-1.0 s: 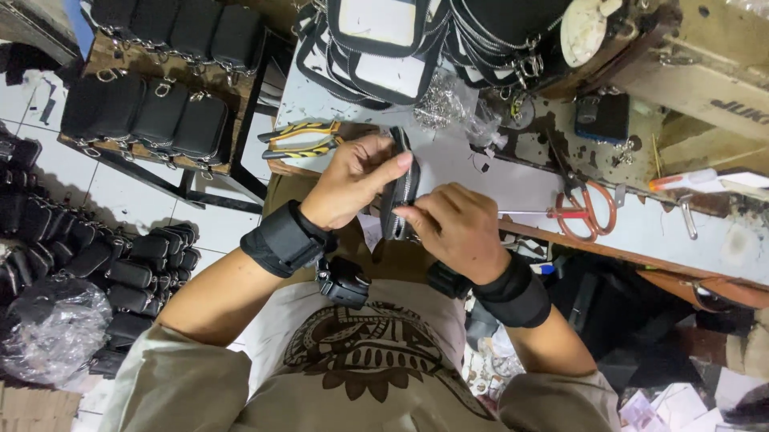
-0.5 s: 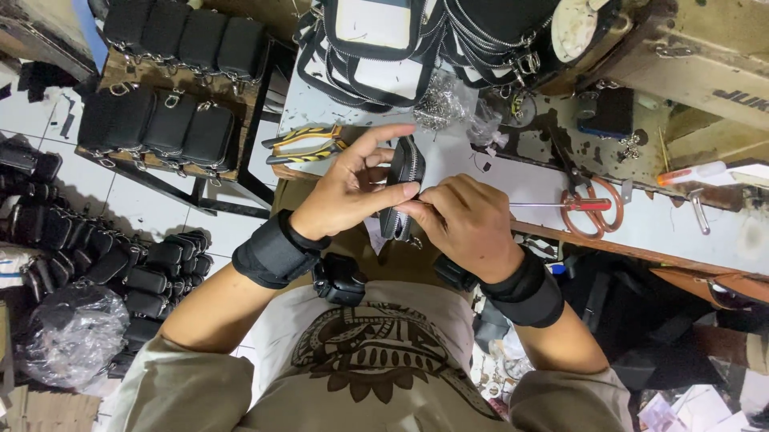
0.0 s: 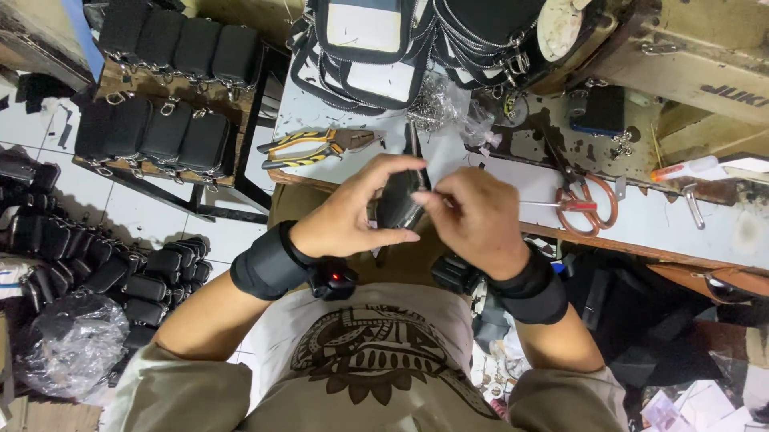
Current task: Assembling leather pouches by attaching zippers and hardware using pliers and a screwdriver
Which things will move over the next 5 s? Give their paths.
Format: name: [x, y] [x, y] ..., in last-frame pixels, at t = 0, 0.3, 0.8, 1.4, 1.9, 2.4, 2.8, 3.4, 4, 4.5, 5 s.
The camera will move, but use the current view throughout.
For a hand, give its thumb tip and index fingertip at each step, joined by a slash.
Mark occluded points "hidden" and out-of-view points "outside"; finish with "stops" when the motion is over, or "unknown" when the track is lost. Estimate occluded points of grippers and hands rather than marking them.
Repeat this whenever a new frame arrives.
black leather zipper pouch: [402, 186] [399, 181] [392, 200] [394, 201] [395, 207] [398, 202] [395, 192] [397, 184] [404, 186] stops
red-handled screwdriver: [524, 203] [521, 201] [531, 188] [547, 196] [553, 186] [564, 176] [570, 169] [538, 187] [467, 189] stops
left hand: [410, 238]/[423, 158] [419, 221]/[397, 115] [416, 153]/[419, 168] [418, 148]/[413, 159] [439, 167]/[431, 178] [430, 155]/[426, 173] [427, 145]/[421, 160] [423, 134]/[418, 151] [409, 144]/[409, 157] [407, 145]/[407, 158] [397, 132]/[401, 159]
right hand: [420, 195]/[438, 198] [418, 196]/[434, 201] [411, 181]/[434, 187] [413, 187]/[444, 181] [413, 186]/[438, 183] [414, 182]/[455, 181] [427, 165]/[453, 165] [425, 180]/[449, 171] [409, 163]/[413, 170] stops

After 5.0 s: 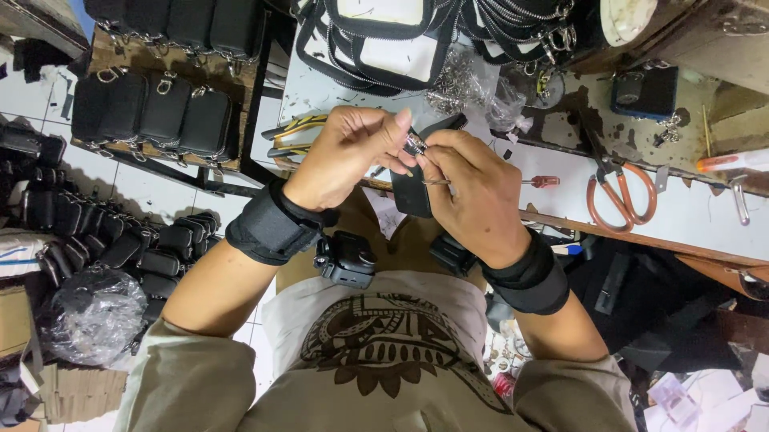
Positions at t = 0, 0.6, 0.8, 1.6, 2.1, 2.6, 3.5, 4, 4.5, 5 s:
black leather zipper pouch: [417, 174] [421, 173] [417, 175] [390, 184] [409, 157] [397, 180] [394, 144] [405, 149] [419, 186] [399, 209]
red-handled screwdriver: [493, 181] [493, 181] [493, 181] [564, 157] [560, 185] [540, 200] [538, 187] [535, 144] stops
left hand: [412, 116]/[415, 145] [421, 127]/[421, 154] [401, 103]/[416, 141] [420, 135]/[419, 148] [415, 160]/[424, 126] [415, 152]/[422, 159] [415, 174]/[412, 114] [420, 184]/[422, 130] [417, 242]/[431, 169] [408, 207]/[411, 174]
right hand: [423, 152]/[426, 163] [427, 149]/[433, 165] [426, 151]/[434, 165] [412, 159]/[429, 159] [411, 190]/[432, 189] [409, 205]/[433, 207] [458, 178]/[460, 187] [489, 167]/[486, 158] [444, 163]/[449, 119] [408, 192]/[415, 156]

